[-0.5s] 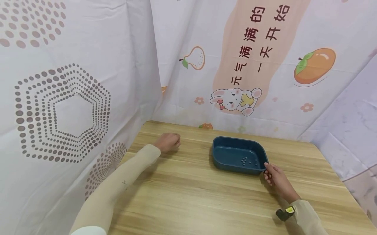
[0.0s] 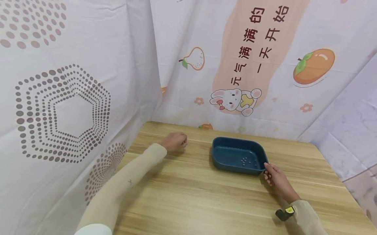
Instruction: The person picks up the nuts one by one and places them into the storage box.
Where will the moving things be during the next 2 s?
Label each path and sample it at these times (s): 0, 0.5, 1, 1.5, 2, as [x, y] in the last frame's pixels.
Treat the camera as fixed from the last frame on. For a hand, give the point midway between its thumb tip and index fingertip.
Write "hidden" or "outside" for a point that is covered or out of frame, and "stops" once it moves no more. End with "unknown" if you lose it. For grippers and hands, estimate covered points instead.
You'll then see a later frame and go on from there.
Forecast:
small metal nut: [187, 144] [193, 144] [201, 144] [209, 146] [215, 148]
left hand: [183, 144] [190, 144] [199, 144] [207, 145] [213, 148]

